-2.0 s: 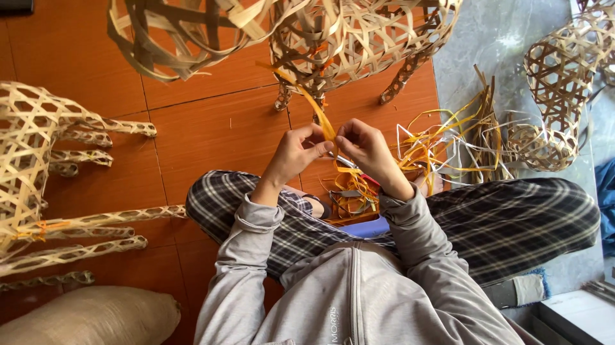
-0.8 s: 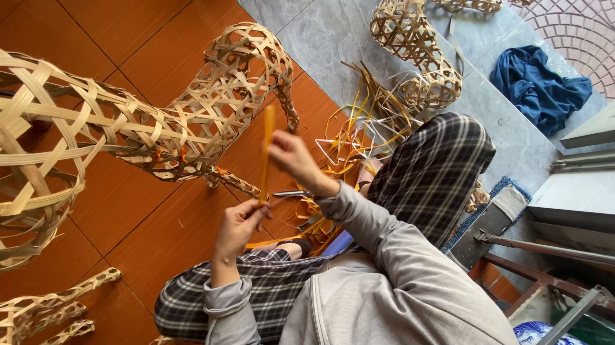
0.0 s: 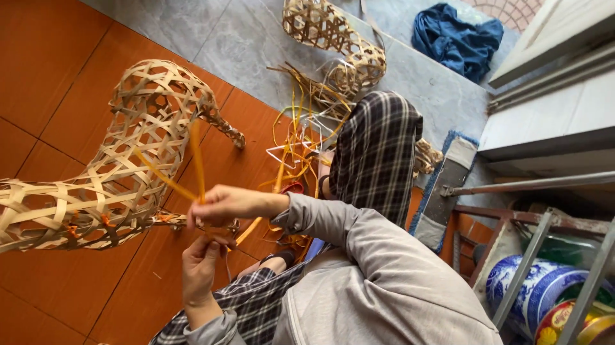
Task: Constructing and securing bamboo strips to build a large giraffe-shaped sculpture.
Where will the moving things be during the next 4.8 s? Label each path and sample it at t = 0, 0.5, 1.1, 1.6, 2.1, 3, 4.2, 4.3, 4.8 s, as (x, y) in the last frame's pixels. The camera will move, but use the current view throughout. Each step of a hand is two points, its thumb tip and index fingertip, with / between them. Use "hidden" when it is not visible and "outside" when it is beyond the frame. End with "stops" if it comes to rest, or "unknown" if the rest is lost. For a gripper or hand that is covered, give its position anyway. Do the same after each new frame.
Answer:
woven bamboo giraffe sculpture: (111, 187) (111, 187) (111, 187) (111, 187) (111, 187) (111, 187) (119, 186) (120, 186) (124, 186)
long yellow binding strip: (204, 209) (230, 176) (278, 147) (305, 135) (345, 108) (247, 201) (225, 201) (218, 199) (191, 217)
left hand: (215, 240)/(225, 240) (156, 298)/(180, 304) (201, 258)/(211, 267) (208, 254)/(209, 253) (254, 247)/(230, 220) (176, 228)/(160, 225) (168, 210)/(166, 221) (170, 209)/(170, 222) (174, 207)/(174, 223)
right hand: (198, 217)/(193, 231) (272, 76)/(256, 85) outside/(379, 1) outside (320, 62)/(308, 70) (239, 208)/(239, 207) (228, 207)/(231, 204) (220, 204)/(229, 202) (194, 221)/(205, 224)

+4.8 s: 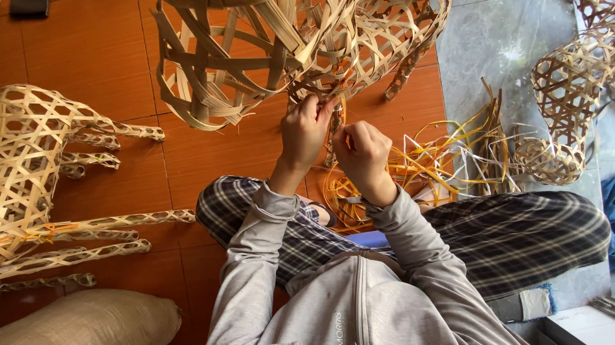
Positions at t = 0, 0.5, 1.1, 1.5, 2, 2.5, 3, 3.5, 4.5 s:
long yellow binding strip: (345, 120) (341, 111) (342, 105) (351, 98) (345, 103) (344, 110) (340, 113) stops
left hand: (335, 99)/(320, 110) (335, 99)/(320, 109) (335, 100)/(322, 108) (337, 102)/(322, 101) (322, 105)/(331, 83) (315, 102)/(339, 89) (309, 101)/(335, 87) (309, 102)/(336, 88) (314, 108)/(310, 101)
right hand: (342, 125)/(348, 136) (335, 125)/(342, 134) (336, 118)/(345, 126) (354, 100)/(358, 92) (346, 104)/(358, 103) (347, 99)/(389, 61) (340, 105)/(386, 52) (350, 104)/(390, 65) (342, 118)/(388, 68)

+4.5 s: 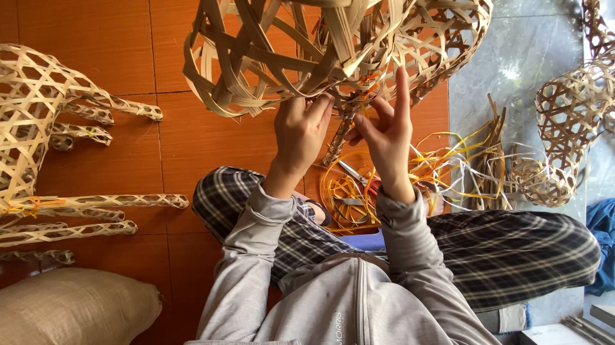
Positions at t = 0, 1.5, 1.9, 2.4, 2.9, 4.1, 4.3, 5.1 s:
woven bamboo giraffe sculpture: (370, 46) (377, 41) (377, 42) (378, 41) (382, 43) (377, 40) (380, 48) (396, 44)
long yellow binding strip: (356, 113) (350, 106) (358, 104) (362, 111) (298, 171) (313, 159) (302, 162) (315, 162)
left hand: (331, 101)/(328, 93) (344, 111)/(340, 112) (349, 115)/(347, 113) (353, 119)/(345, 109) (350, 113)/(346, 110) (338, 94)/(335, 90) (323, 92)/(314, 96) (355, 122)/(363, 113)
right hand: (359, 114)/(410, 68) (354, 103)/(386, 93) (357, 105)/(367, 106) (359, 117)/(374, 111) (364, 123)/(358, 101) (346, 111)/(349, 91) (362, 106)/(368, 93) (376, 115)/(379, 113)

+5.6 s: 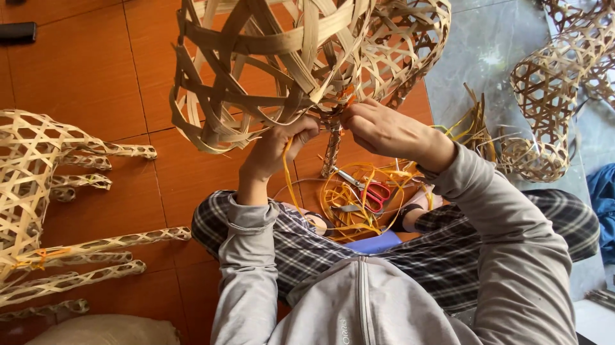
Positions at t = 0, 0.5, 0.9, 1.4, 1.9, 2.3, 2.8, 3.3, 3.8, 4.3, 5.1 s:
woven bamboo giraffe sculpture: (351, 58) (332, 63) (319, 70) (321, 67) (312, 68) (315, 67) (315, 66) (316, 70) (318, 58) (307, 67) (329, 59)
long yellow binding strip: (287, 172) (315, 165) (396, 158) (447, 160) (426, 155) (413, 157) (411, 161) (421, 171) (390, 149) (376, 127) (309, 178)
red-handled scissors: (365, 190) (365, 190) (365, 190) (365, 190) (365, 190) (365, 190) (365, 190) (365, 190) (365, 190) (355, 178) (362, 179)
left hand: (315, 135)/(314, 129) (316, 129)/(313, 121) (310, 128)/(310, 124) (305, 120)/(303, 117) (299, 117)/(278, 103) (293, 112)/(270, 106) (294, 115)/(287, 109) (303, 121)/(291, 111) (306, 107)/(304, 112) stops
right hand: (353, 135)/(352, 129) (326, 140)/(328, 138) (317, 147)/(311, 137) (312, 143)/(308, 127) (305, 136)/(307, 127) (303, 133)/(301, 116) (291, 127)/(296, 116) (295, 144)/(292, 125) (318, 198)/(320, 189) (357, 192)/(359, 192) (368, 186)/(367, 172)

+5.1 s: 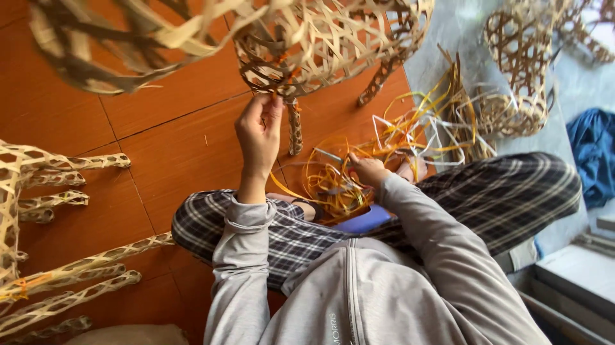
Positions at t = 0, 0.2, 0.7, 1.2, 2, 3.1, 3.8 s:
woven bamboo giraffe sculpture: (298, 43) (291, 34) (307, 38) (311, 43) (305, 40) (318, 48) (317, 66)
long yellow binding strip: (277, 182) (256, 201) (244, 200) (243, 197) (259, 170) stops
red-handled scissors: (348, 163) (379, 169) (333, 145) (315, 138) (340, 170) stops
left hand: (278, 97)/(277, 100) (273, 97)/(273, 99) (270, 103)/(273, 101) (266, 103)/(270, 109) (252, 117)/(226, 92) (278, 101)/(275, 100) (277, 103)/(263, 80)
right hand: (355, 169)/(352, 156) (388, 176)/(387, 174) (352, 166)/(344, 155) (325, 155)/(313, 142) (338, 168)/(338, 163) (329, 95)/(332, 64) (338, 96)/(340, 72)

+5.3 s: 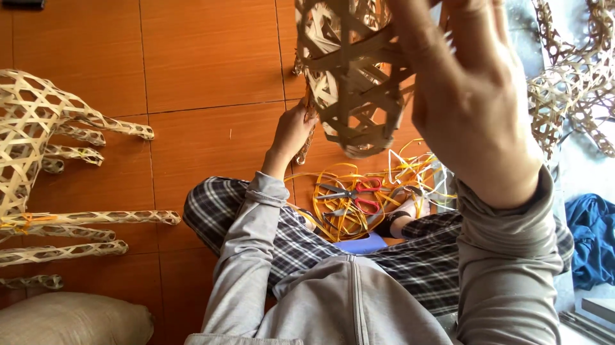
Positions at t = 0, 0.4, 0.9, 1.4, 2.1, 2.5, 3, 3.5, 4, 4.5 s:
woven bamboo giraffe sculpture: (351, 58) (357, 49) (331, 57) (321, 67) (311, 82) (312, 80) (313, 61) (352, 79) (351, 86) (354, 85)
left hand: (316, 118)/(311, 102) (319, 120)/(317, 102) (343, 128)/(337, 116) (330, 104)/(324, 95) (309, 106)/(306, 100) (238, 93)/(237, 87) (201, 58)/(184, 47) (255, 95)/(238, 57) (256, 90)/(245, 64) (258, 90)/(245, 60)
right hand: (432, 60)/outside (445, 87)/(469, 76) (330, 142)/(336, 121) (341, 140)/(345, 131) (356, 155)/(363, 154) (317, 189)/(315, 172) (291, 135)/(292, 129) (290, 113)/(292, 111) (295, 114)/(297, 111) (283, 108)/(286, 106)

